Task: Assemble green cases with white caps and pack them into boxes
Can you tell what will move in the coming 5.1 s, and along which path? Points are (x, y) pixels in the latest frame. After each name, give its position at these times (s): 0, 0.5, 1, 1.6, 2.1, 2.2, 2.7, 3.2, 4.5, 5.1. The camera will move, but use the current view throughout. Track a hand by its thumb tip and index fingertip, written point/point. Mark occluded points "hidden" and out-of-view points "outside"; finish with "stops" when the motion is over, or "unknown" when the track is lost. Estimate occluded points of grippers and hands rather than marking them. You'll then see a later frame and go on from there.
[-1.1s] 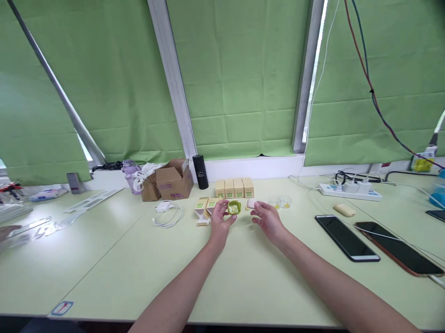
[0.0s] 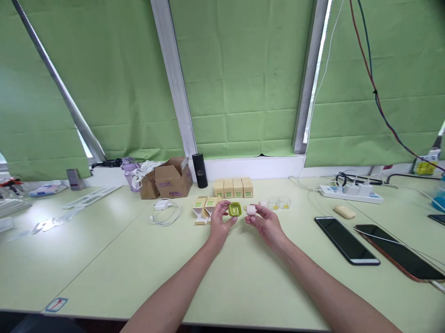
green plastic case: (235, 210) (236, 211) (239, 212) (241, 214) (242, 215) (242, 215) (243, 216) (243, 214) (240, 208) (241, 213)
left hand: (238, 217)/(230, 204) (239, 218)/(232, 205) (241, 220)/(235, 204) (243, 222)/(240, 207) (243, 223)/(241, 208) (243, 223)/(242, 208) (245, 223)/(243, 209) (244, 222)/(244, 207) (240, 212)/(239, 202) (243, 215)/(244, 204)
right hand: (250, 216)/(251, 207) (251, 210)/(251, 206) (248, 210)/(248, 207) (248, 210)/(247, 211) (248, 211)/(248, 212) (248, 212)/(248, 213) (248, 210)/(247, 214) (248, 211)/(245, 207) (246, 218)/(247, 207) (247, 221)/(241, 211)

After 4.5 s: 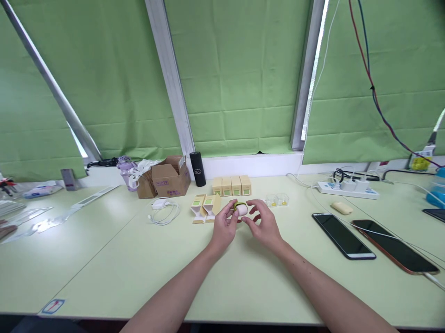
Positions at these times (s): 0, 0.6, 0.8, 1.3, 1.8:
right hand: (244, 216)/(245, 204) (246, 219)/(239, 209) stops

